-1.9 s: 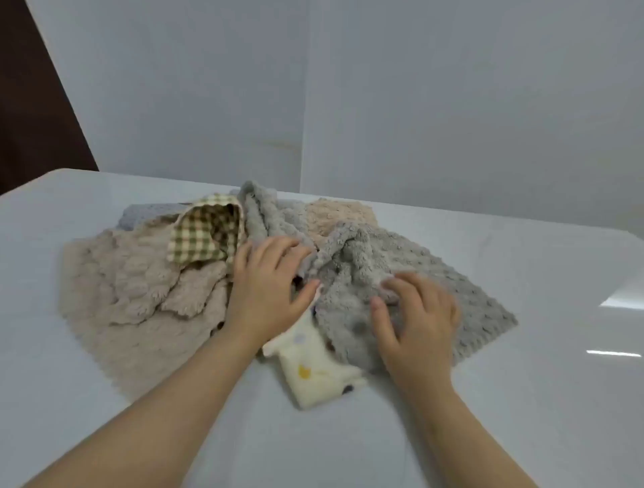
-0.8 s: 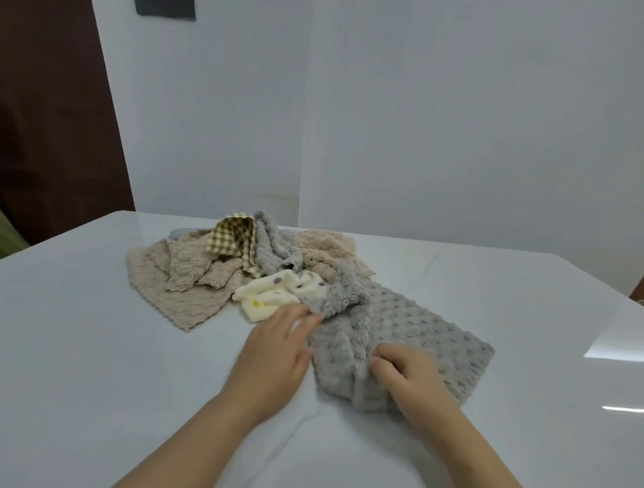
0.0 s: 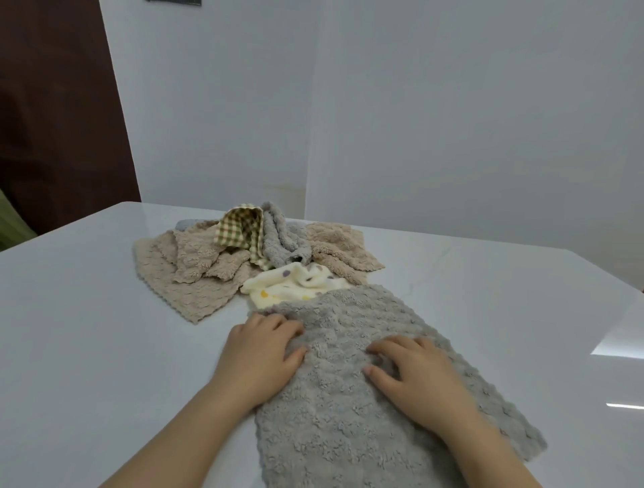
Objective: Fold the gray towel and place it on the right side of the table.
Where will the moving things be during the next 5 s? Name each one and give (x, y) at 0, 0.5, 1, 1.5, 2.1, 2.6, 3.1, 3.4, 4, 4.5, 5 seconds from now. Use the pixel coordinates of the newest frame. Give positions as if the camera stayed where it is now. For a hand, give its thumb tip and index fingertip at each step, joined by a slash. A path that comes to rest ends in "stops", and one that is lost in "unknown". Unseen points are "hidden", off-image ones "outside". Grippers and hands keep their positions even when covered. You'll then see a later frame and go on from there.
gray towel: (362, 387) (324, 394) (312, 372) (312, 344) (322, 356) (322, 335) (322, 328) (321, 330) (321, 345) (310, 371) (317, 347)
left hand: (310, 335)/(310, 320) (264, 314)/(256, 290) (248, 290)/(254, 271) (261, 271)/(274, 259) (295, 374)/(301, 364) (267, 404)/(294, 378) (252, 323)/(254, 330) (261, 336)/(258, 336) (254, 334)/(254, 340) (228, 311)/(232, 318) (238, 282)/(240, 283)
right hand: (360, 354)/(356, 335) (382, 331)/(388, 298) (380, 306)/(373, 295) (360, 298)/(361, 282) (369, 353)/(377, 359) (360, 405)/(336, 374) (400, 349)/(403, 360) (392, 347)/(395, 356) (411, 362)/(399, 361) (405, 347)/(398, 341) (400, 302)/(394, 300)

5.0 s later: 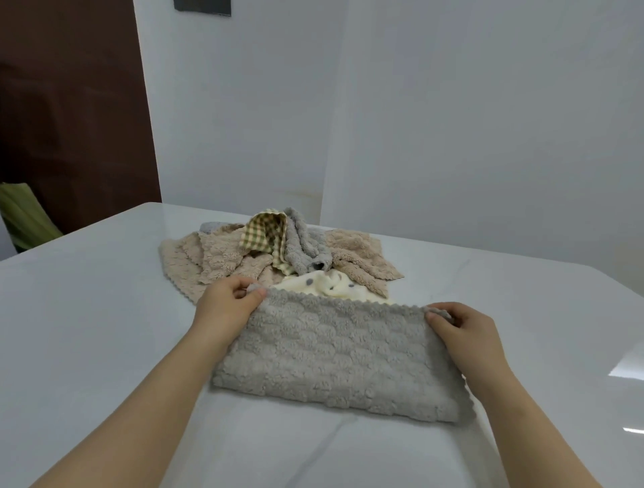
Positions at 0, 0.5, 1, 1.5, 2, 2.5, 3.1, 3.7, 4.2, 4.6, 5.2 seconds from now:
gray towel: (342, 354) (336, 356) (338, 353) (335, 351) (337, 359) (343, 343) (350, 340) (360, 336) (351, 338) (286, 338) (284, 328)
left hand: (265, 286)/(268, 287) (275, 304)/(272, 291) (268, 287)/(268, 286) (257, 283)/(253, 284) (272, 297)/(272, 279) (277, 318)/(283, 304) (306, 328)/(304, 288) (340, 340)/(334, 305) (318, 325)/(315, 301) (277, 295)/(294, 304) (276, 304)/(274, 295)
right hand: (426, 313)/(421, 311) (407, 327)/(406, 330) (413, 326)/(410, 325) (423, 323)/(427, 322) (420, 320)/(422, 299) (423, 337)/(428, 299) (429, 342)/(443, 343) (438, 319)/(437, 326) (419, 305)/(422, 300) (319, 295)/(321, 295) (303, 318)/(302, 320)

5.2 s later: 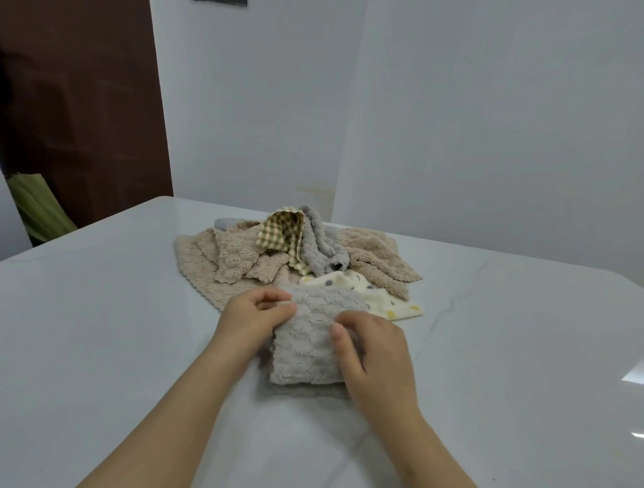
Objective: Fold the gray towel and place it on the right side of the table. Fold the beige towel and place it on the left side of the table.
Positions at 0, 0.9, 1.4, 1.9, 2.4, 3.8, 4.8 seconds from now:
gray towel: (314, 337) (321, 339) (349, 330) (505, 358) (603, 350) outside outside
beige towel: (214, 283) (214, 283) (214, 283) (214, 283) (214, 283) (214, 283) (222, 270)
left hand: (297, 307)/(295, 298) (313, 328)/(300, 295) (337, 344)/(312, 304) (513, 369)/(511, 356) (643, 359)/(632, 353) (560, 335)/(553, 320) (258, 285)/(254, 274)
right hand: (329, 325)/(326, 325) (333, 342)/(342, 311) (380, 345)/(392, 346) (601, 389)/(604, 360) outside (614, 350)/(601, 332) (298, 302)/(303, 279)

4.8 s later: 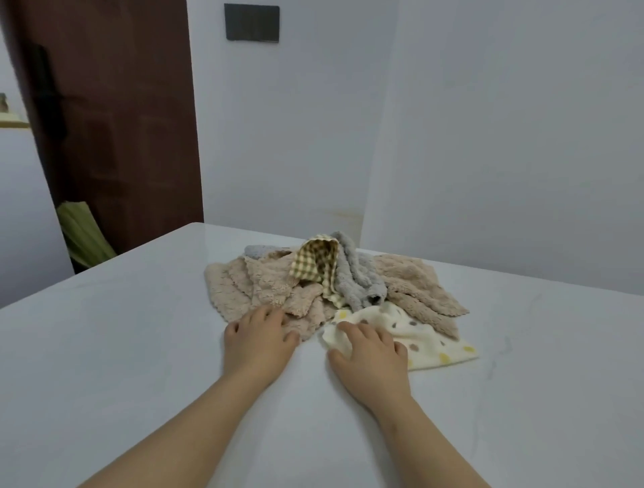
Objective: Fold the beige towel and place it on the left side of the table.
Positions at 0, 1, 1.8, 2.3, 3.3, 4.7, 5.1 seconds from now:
beige towel: (252, 300) (299, 276) (341, 268) (338, 338) (444, 424) (415, 411) (413, 402)
left hand: (291, 320)/(286, 307) (269, 217)/(278, 228) (263, 208)/(270, 217) (329, 360)/(332, 310) (424, 368)/(412, 329) (363, 320)/(340, 281) (353, 312)/(361, 292)
right hand: (335, 342)/(339, 314) (347, 303)/(346, 309) (416, 227)/(412, 229) (354, 359)/(363, 344) (508, 361)/(503, 359) (515, 361)/(520, 339) (522, 358)/(526, 321)

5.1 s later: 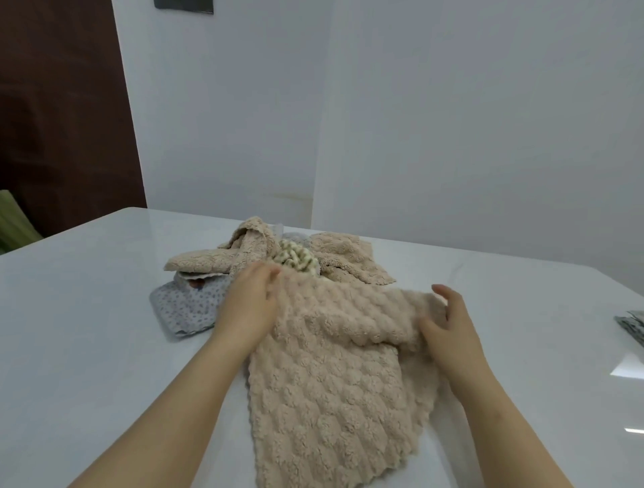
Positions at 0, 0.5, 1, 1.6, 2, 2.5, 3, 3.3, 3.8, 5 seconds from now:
beige towel: (340, 364) (336, 372) (331, 369) (337, 388) (340, 396) (329, 378) (334, 364) (335, 366) (339, 358) (334, 429)
left hand: (270, 282)/(282, 263) (341, 351)/(335, 307) (337, 362)/(331, 342) (308, 387)/(317, 366) (312, 405)/(323, 351) (309, 433)/(314, 413) (274, 384)/(289, 374) (250, 333)/(250, 334) (242, 323)/(239, 333) (250, 356)/(233, 365)
right hand: (420, 312)/(426, 281) (412, 315)/(407, 284) (400, 369)/(410, 326) (430, 366)/(437, 341) (436, 359)/(427, 349) outside/(317, 469) (343, 415)/(348, 405) (403, 400)/(403, 412) (408, 380)/(421, 390) (403, 399)/(412, 402)

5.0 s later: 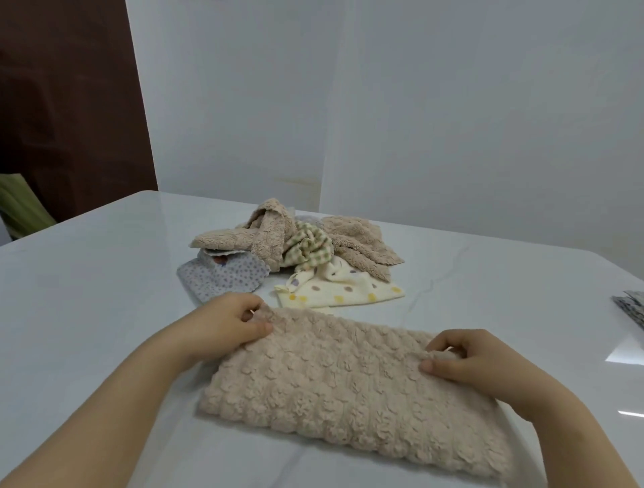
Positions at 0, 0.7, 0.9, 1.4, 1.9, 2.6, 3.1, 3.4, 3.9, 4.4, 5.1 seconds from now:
beige towel: (354, 384) (349, 370) (348, 369) (348, 370) (349, 356) (345, 354) (348, 346) (343, 350) (345, 349) (363, 334) (382, 334)
left hand: (277, 322)/(262, 329) (269, 301)/(266, 309) (270, 308)/(265, 301) (270, 307)/(268, 309) (265, 285)/(262, 291) (267, 297)/(270, 288) (261, 285)/(261, 290) (253, 295)/(266, 276) (326, 343)/(328, 306) (343, 329)/(340, 299) (360, 324)/(354, 308)
right hand: (415, 360)/(424, 363) (429, 328)/(427, 331) (422, 336)/(427, 339) (421, 323)/(431, 330) (433, 308)/(448, 321) (421, 330)/(420, 322) (437, 304)/(434, 303) (426, 322)/(423, 308) (350, 342)/(354, 309) (401, 317)/(412, 305) (451, 326)/(464, 329)

